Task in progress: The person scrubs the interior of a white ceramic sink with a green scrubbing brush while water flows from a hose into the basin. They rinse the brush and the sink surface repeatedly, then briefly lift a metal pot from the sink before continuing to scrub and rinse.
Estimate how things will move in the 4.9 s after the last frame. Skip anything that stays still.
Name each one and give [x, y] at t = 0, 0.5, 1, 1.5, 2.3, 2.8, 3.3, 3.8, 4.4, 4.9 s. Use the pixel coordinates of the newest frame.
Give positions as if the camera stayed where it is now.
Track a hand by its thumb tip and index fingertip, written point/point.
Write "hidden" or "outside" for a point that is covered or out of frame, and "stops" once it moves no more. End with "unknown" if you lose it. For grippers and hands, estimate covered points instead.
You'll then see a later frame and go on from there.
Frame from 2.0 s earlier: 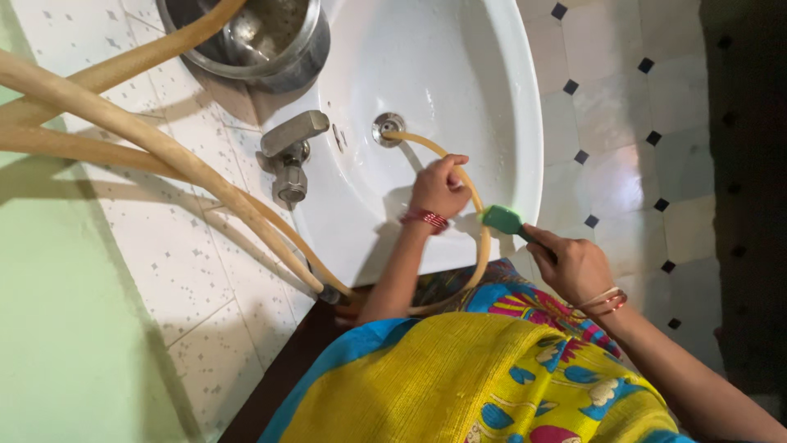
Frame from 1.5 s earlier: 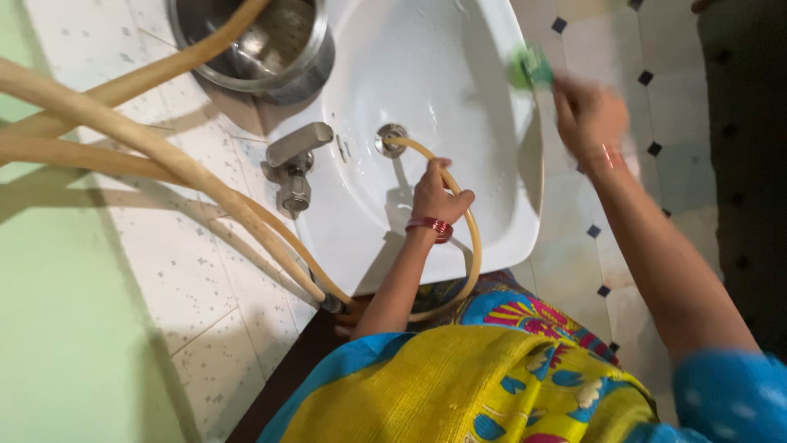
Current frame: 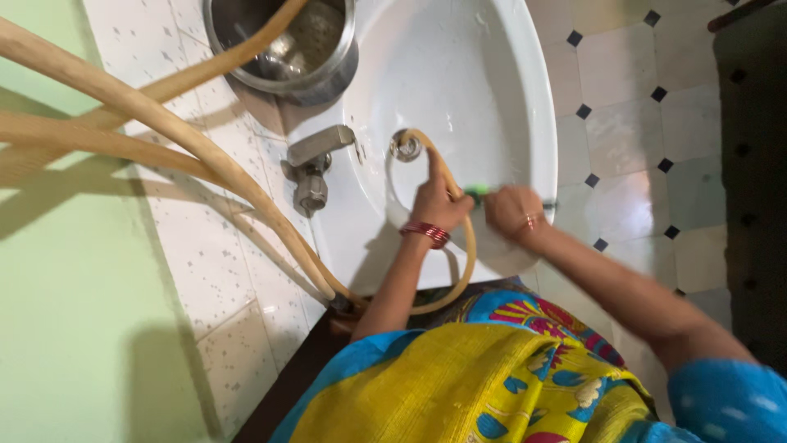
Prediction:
green scrubbing brush: [481, 197] [443, 138] [411, 128] [422, 110] [431, 134] stops
steel pot: [282, 42] [282, 42] [282, 42] [268, 19] [495, 144] [440, 118] [464, 129] [445, 104] [464, 58] [337, 76]
thin yellow hose: [469, 228] [478, 206] [471, 198] [449, 228] stops
left hand: [467, 199]/[425, 147] [441, 176]/[427, 153] [407, 150]/[403, 131] [341, 51]/[326, 25] [465, 77]/[475, 76] [420, 174]/[441, 158] [421, 175]/[433, 157] [331, 113]/[341, 124] [299, 125]/[304, 120] [293, 121]/[295, 115]
right hand: [492, 203]/[488, 203] [457, 143]/[450, 139] [432, 133]/[430, 122] [433, 111]/[436, 103] [464, 74]/[446, 82] outside [509, 142]/[506, 116] [387, 140]/[398, 93] [483, 86]/[497, 57] [364, 87]/[367, 68]

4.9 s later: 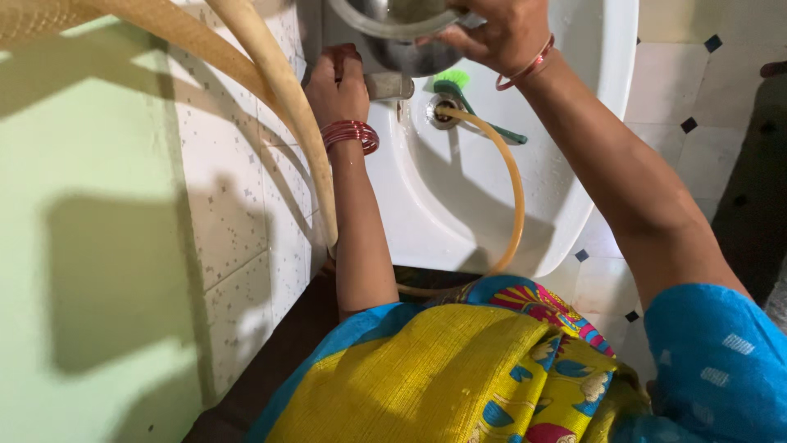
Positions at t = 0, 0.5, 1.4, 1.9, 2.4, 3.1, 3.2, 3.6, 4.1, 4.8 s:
steel pot: [403, 25] outside stops
thin yellow hose: [516, 182] [516, 182] [516, 182] [520, 195] [493, 219] [468, 197] [472, 196] [481, 173] [486, 163] [485, 172]
left hand: [350, 57]/[351, 51] [344, 72]/[312, 6] [343, 66]/[313, 6] [516, 182]/[506, 140] [484, 178]/[446, 122] [446, 135]/[417, 95] [449, 138]/[422, 95] [486, 143]/[454, 101] [488, 140]/[456, 105] [481, 143]/[453, 110]

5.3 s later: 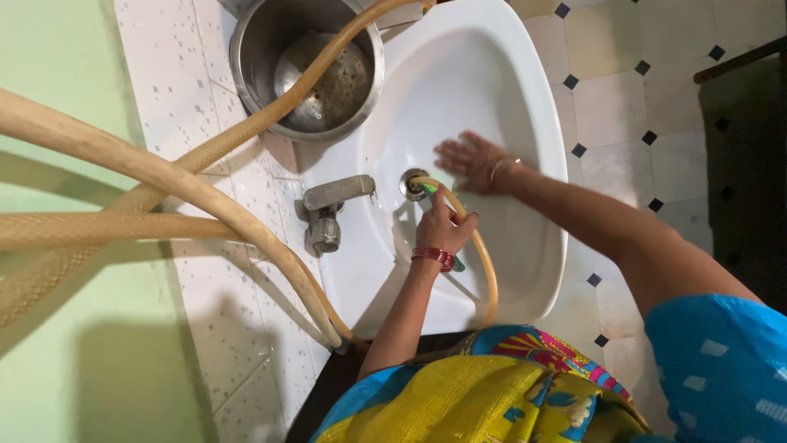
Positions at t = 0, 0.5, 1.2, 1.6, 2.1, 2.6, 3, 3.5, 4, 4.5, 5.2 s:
green scrubbing brush: [438, 203] [438, 203] [438, 203] [438, 203] [438, 203] [438, 203] [438, 203] [438, 203] [438, 203] [438, 215] [425, 109]
thin yellow hose: [483, 256] [482, 250] [494, 230] stops
left hand: [472, 212]/[437, 182] [470, 206]/[438, 176] [438, 121]/[410, 89] [404, 83]/[391, 38] [400, 83]/[385, 30] [405, 86]/[385, 25] [410, 90]/[387, 26] [411, 97]/[402, 36] [409, 140]/[391, 105] [425, 143]/[404, 113] [435, 116]/[423, 113]
right hand: [458, 165]/[445, 130] [500, 181]/[495, 143] [450, 112]/[446, 68] [449, 59]/[438, 11] [463, 106]/[467, 57] [474, 44]/outside [504, 98]/[511, 53] [448, 93]/[447, 43] [419, 119]/[405, 77] [435, 222]/[446, 212] [426, 114]/[430, 114]

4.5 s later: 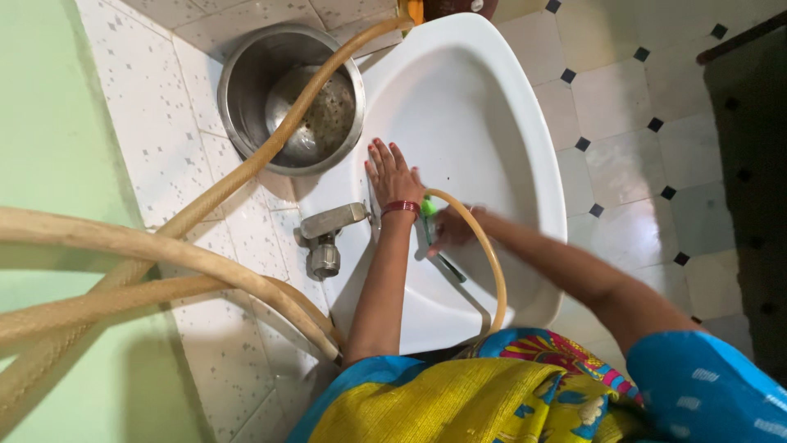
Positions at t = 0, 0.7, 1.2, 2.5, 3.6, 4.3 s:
green scrubbing brush: [435, 245] [410, 148] [424, 125] [408, 143] [444, 167] [520, 167]
left hand: [419, 171]/[395, 145] [426, 145]/[415, 142] [434, 140]/[419, 128] [419, 129]/[418, 121] [439, 143]/[459, 146] [501, 144]/[526, 146]
right hand: [435, 247]/[446, 236] [417, 144]/[421, 143] [427, 144]/[427, 125] [407, 145]/[404, 130] [458, 170]/[457, 164] [522, 173]/[525, 170]

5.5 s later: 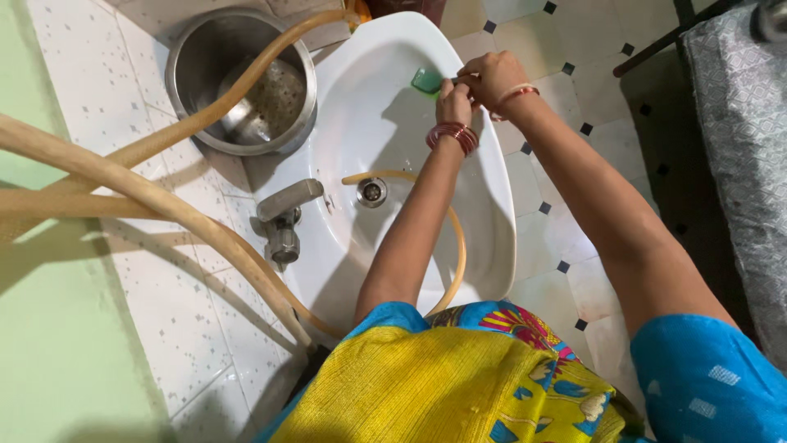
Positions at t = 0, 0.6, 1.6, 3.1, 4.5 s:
green scrubbing brush: [438, 82] [454, 68] [336, 114] [340, 179] [329, 208]
left hand: [468, 88]/[471, 88] [481, 69]/[485, 69] [371, 133]/[363, 117] [365, 208]/[360, 201] [382, 202]/[375, 211]
right hand: [464, 79]/[463, 73] [481, 71]/[479, 61] [358, 125]/[355, 118] [359, 206]/[355, 194] [362, 245]/[360, 235]

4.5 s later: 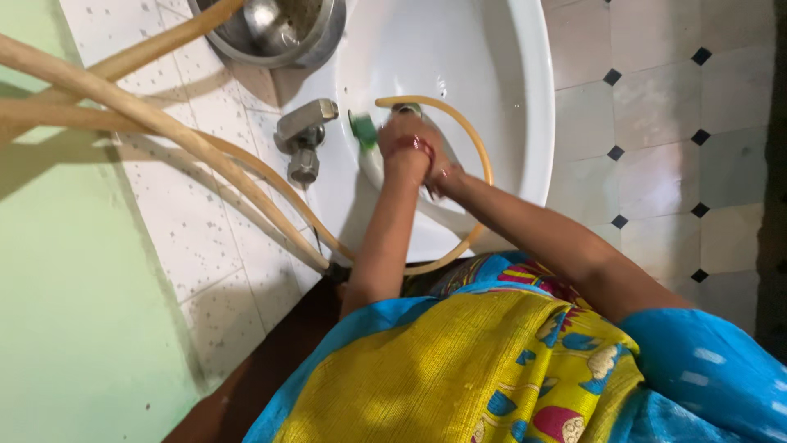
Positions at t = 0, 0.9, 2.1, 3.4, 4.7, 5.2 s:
green scrubbing brush: [370, 132] [384, 130] [385, 127] [382, 127] [383, 148] [379, 127]
left hand: [427, 129]/[417, 138] [432, 129]/[416, 131] [434, 131]/[420, 117] [446, 115]/[433, 124] [440, 134]/[418, 131] [441, 122]/[417, 120]
right hand: [400, 176]/[398, 165] [402, 159]/[405, 143] [408, 147]/[414, 140] [427, 155]/[423, 140] [407, 165]/[409, 149] [406, 159]/[413, 140]

